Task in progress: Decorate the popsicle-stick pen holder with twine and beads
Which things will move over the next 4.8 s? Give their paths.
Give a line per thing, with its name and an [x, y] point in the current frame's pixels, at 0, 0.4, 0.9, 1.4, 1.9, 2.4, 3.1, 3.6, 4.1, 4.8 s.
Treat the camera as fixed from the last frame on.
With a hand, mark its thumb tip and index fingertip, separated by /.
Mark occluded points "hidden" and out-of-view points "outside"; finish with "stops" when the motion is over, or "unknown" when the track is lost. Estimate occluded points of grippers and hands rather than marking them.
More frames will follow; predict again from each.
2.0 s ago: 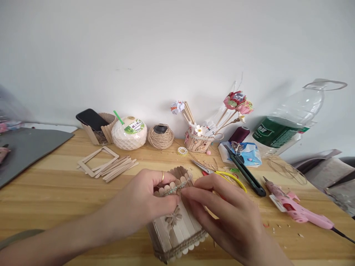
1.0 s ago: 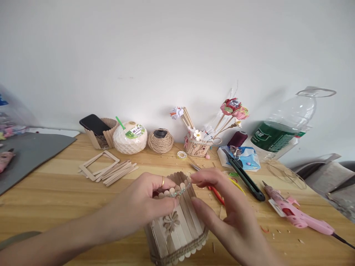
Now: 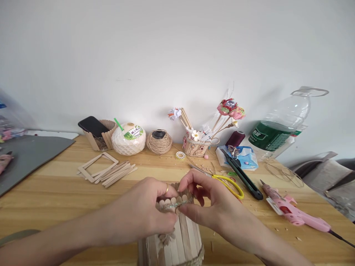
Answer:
popsicle-stick pen holder: [171, 232] [172, 231] [173, 229] [174, 230] [171, 229] [172, 228] [171, 230] [179, 215] [177, 209] [188, 193]
left hand: [171, 218]/[171, 222] [170, 220]/[168, 222] [173, 211]/[166, 216] [174, 211]/[166, 216] [171, 212]/[163, 215] [171, 215]/[171, 215] [170, 221]/[170, 217] [178, 211]/[191, 202] [188, 202]/[193, 198] [188, 185]/[194, 175]
right hand: [185, 206]/[180, 195] [187, 207]/[182, 196] [184, 204]/[185, 200] [185, 207]/[186, 200] [184, 209]/[184, 201] [189, 206]/[186, 197] [187, 208]/[185, 200] [194, 196]/[192, 200] [190, 196]/[187, 197] [305, 199]/[329, 218]

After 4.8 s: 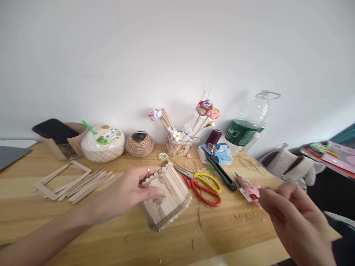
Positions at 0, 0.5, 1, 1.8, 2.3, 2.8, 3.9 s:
popsicle-stick pen holder: [166, 197] [191, 190] [207, 186] [212, 187] [212, 187] [213, 188] [180, 167]
pink hot glue gun: [251, 192] [256, 194] [303, 185] [273, 189] [270, 189] [273, 189] [247, 183]
left hand: [166, 189]/[173, 177] [190, 193]/[186, 163] [209, 191]/[203, 164] [213, 189]/[218, 169] [212, 189]/[219, 170] [213, 191]/[223, 170] [180, 171]/[184, 151]
right hand: [265, 187]/[281, 200] [270, 204]/[254, 191] [270, 185]/[266, 165] [259, 207]/[244, 203] [256, 207]/[246, 204] [256, 204]/[244, 201] [255, 185]/[251, 181]

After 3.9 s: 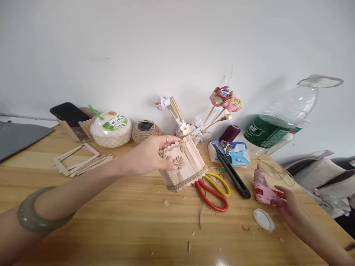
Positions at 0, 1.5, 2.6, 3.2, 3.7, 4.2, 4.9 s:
popsicle-stick pen holder: [182, 163] [141, 160] [142, 167] [141, 168] stops
pink hot glue gun: [266, 192] [250, 191] stops
small twine loop: hidden [132, 200] [145, 164] [141, 155] stops
left hand: [180, 169]/[189, 146] [133, 164]/[148, 142] [134, 172]/[149, 147] stops
right hand: [276, 196]/[272, 190] [128, 196]/[134, 202] [145, 166]/[148, 168] [142, 158]/[143, 159] [141, 155]/[143, 158] stops

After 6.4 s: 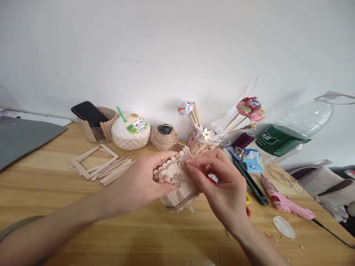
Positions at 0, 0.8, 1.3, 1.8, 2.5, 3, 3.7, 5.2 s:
popsicle-stick pen holder: [177, 178] [179, 185] [178, 186] [183, 189] [181, 199] [180, 199] [182, 200] [182, 202]
small twine loop: [184, 164] [184, 169] [183, 169] [185, 172] [182, 180] stops
left hand: [176, 184]/[186, 156] [179, 194]/[192, 168] [182, 191]/[193, 170] [178, 195]/[188, 164] [184, 189]/[188, 186] [181, 187]/[183, 187] [181, 189]/[188, 185] [181, 188]/[185, 185]
right hand: [191, 166]/[188, 165] [194, 179]/[184, 171] [195, 183]/[181, 175] [190, 174]/[191, 145] [186, 177]/[185, 160] [185, 178]/[185, 159] [187, 181]/[186, 158] [187, 179]/[187, 162]

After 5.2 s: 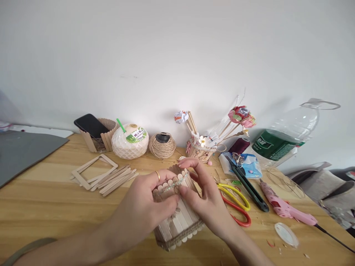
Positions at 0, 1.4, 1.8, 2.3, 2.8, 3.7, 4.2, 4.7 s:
left hand: [176, 195]/[180, 192] [182, 191]/[186, 187] [178, 195]/[188, 187] [178, 189]/[179, 194] [177, 189]/[179, 194] [176, 188]/[169, 199] [176, 188]/[175, 198] [177, 187]/[176, 197]

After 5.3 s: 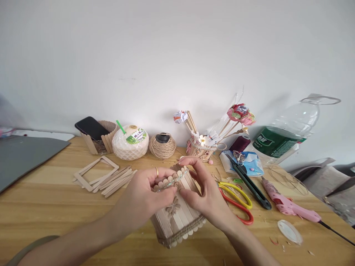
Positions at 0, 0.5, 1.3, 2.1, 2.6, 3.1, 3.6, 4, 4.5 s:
left hand: [176, 190]/[182, 190] [179, 182]/[178, 191] [178, 182]/[179, 189] [177, 184]/[177, 191] [178, 185]/[178, 191] [167, 185]/[180, 185] [164, 186]/[180, 182] [167, 185]/[182, 187] [167, 185]/[182, 187]
right hand: [182, 189]/[181, 168] [179, 189]/[180, 169] [177, 188]/[179, 169] [178, 188]/[181, 169] [178, 189]/[181, 169] [177, 183]/[182, 167] [178, 183]/[179, 169] [177, 179]/[178, 171] [172, 186]/[176, 170]

